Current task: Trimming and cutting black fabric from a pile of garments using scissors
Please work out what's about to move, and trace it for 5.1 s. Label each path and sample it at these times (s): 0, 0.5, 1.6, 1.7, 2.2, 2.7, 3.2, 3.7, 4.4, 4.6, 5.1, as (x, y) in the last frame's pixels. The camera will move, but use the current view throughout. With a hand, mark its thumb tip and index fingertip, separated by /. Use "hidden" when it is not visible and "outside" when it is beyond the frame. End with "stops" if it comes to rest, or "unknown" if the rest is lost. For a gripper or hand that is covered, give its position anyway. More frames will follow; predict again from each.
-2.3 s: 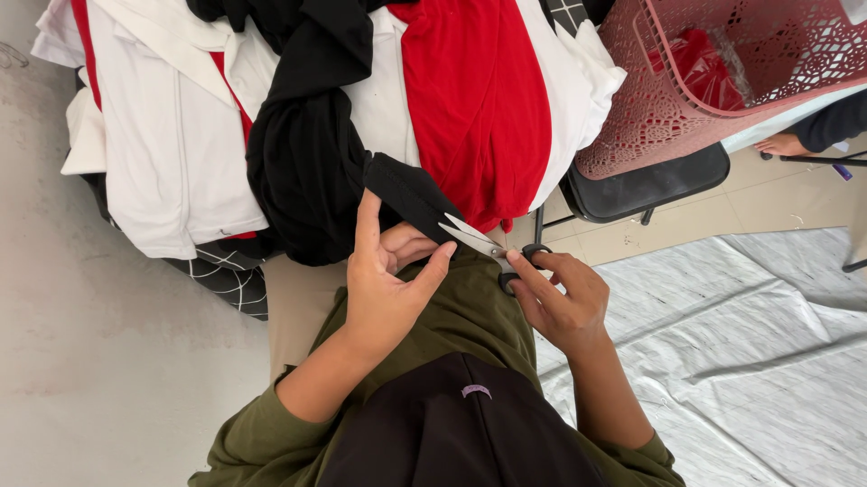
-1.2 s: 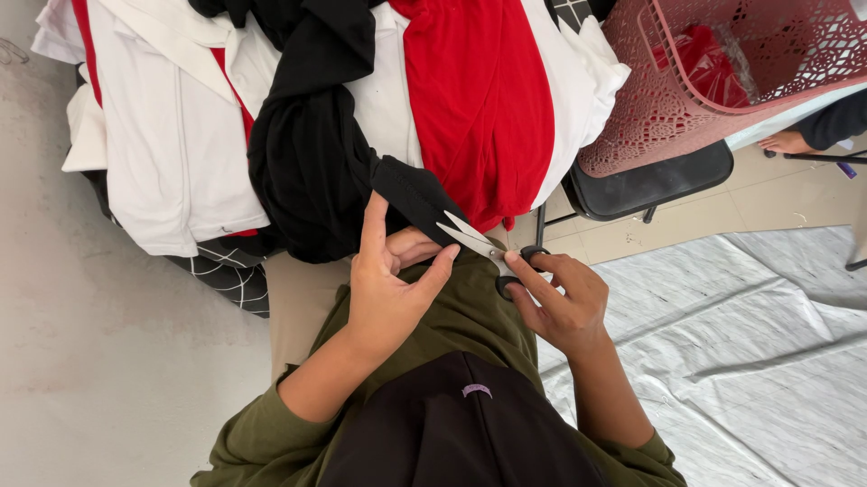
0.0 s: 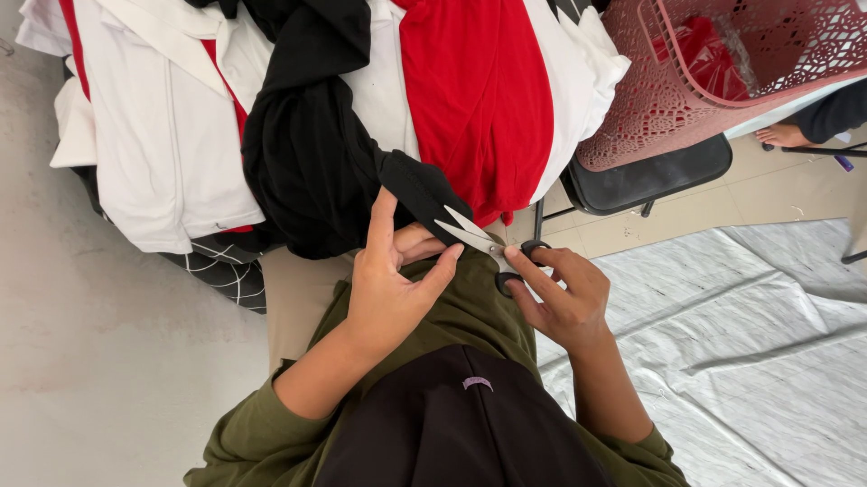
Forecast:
black-handled scissors: (493, 249) (493, 250) (489, 250) (489, 248) (514, 239) (496, 253) (494, 254) (492, 253) (509, 251) (494, 253) (486, 250)
left hand: (455, 252)/(395, 169) (458, 257)/(404, 179) (464, 261)/(414, 187) (463, 259)/(413, 185) (451, 256)/(377, 170) (446, 254)/(375, 167) (449, 256)/(382, 172) (452, 258)/(386, 175) (450, 256)/(387, 175) (452, 259)/(391, 177) (455, 260)/(395, 179)
right hand: (510, 278)/(511, 248) (507, 280)/(508, 249) (502, 282)/(505, 247) (502, 281)/(506, 247) (518, 282)/(529, 244) (512, 280)/(511, 253) (513, 280)/(511, 252) (510, 280)/(508, 253) (519, 283)/(526, 248) (512, 281)/(513, 250) (504, 278)/(504, 250)

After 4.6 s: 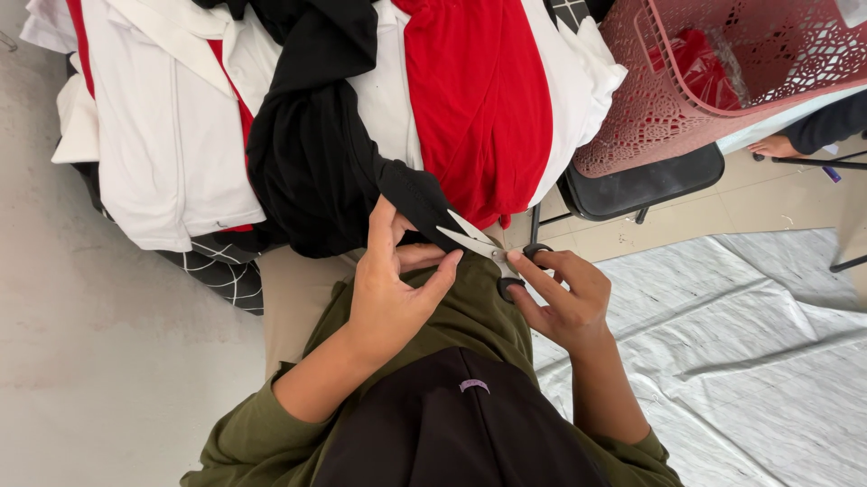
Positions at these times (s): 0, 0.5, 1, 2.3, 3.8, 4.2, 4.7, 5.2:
black-handled scissors: (494, 253) (487, 250) (485, 250) (524, 210) (487, 236) stops
left hand: (454, 258)/(396, 176) (457, 259)/(400, 178) (457, 259)/(398, 181) (465, 247)/(399, 172) (447, 235)/(396, 167) (450, 236)/(402, 170) stops
right hand: (512, 282)/(514, 251) (504, 278)/(505, 250) (501, 279)/(503, 250) (479, 249)/(502, 217) (500, 263)/(501, 235) (496, 266)/(497, 237) stops

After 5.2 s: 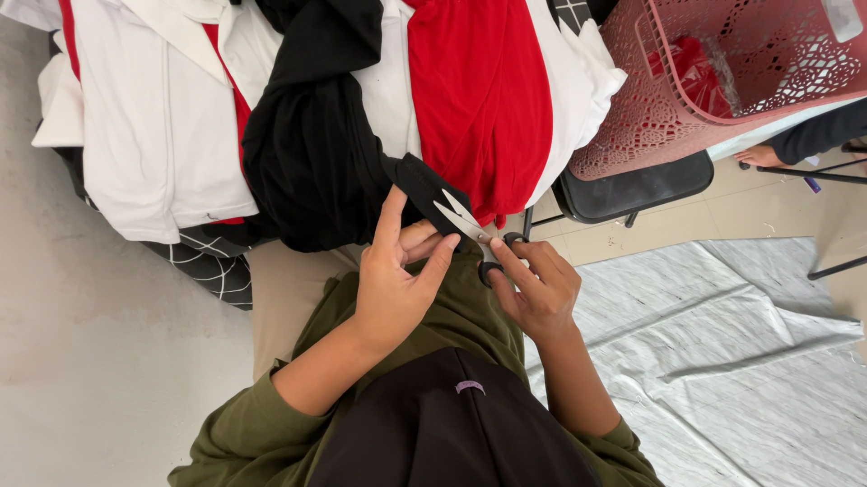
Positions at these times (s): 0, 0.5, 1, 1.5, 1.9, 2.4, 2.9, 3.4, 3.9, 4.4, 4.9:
black-handled scissors: (482, 237) (514, 224) (551, 195) (479, 26) (455, 31) stops
black shirt: (314, 134) (315, 133) (302, 124) (284, 102) (246, 81) (265, 110) (280, 105) (286, 117) (286, 115) (292, 116) (302, 76)
left hand: (450, 243)/(408, 173) (445, 240)/(394, 166) (280, 185)/(236, 131) (234, 185)/(234, 145) (249, 193)/(262, 173) (269, 177)/(277, 151) (241, 184)/(233, 188) (166, 184)/(169, 191) (87, 172)/(119, 199) (107, 158)/(131, 155) (294, 153)/(245, 97)
right hand: (492, 269)/(495, 238) (489, 274)/(517, 225) (520, 218)/(538, 197) (481, 58)/(480, 33) (273, 167)/(258, 131) (353, 149)/(350, 136) (392, 148)/(394, 138) (439, 143)/(439, 137) (438, 149)/(441, 139) (431, 153)/(433, 138) (388, 130)/(383, 102)

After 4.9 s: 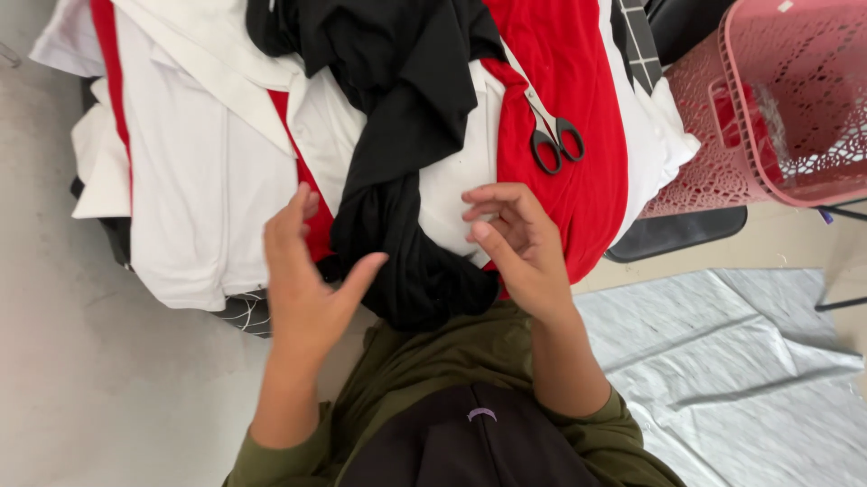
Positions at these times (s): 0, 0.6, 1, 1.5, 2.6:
black shirt: (390, 169) (406, 209) (382, 268) (451, 314) (415, 151)
left hand: (374, 249)/(330, 196) (417, 301)/(409, 280) (354, 253)/(352, 230) (460, 373)/(428, 271) outside
right hand: (477, 228)/(473, 196) (458, 236)/(455, 187) (444, 287)/(444, 290) (492, 291)/(468, 263) outside

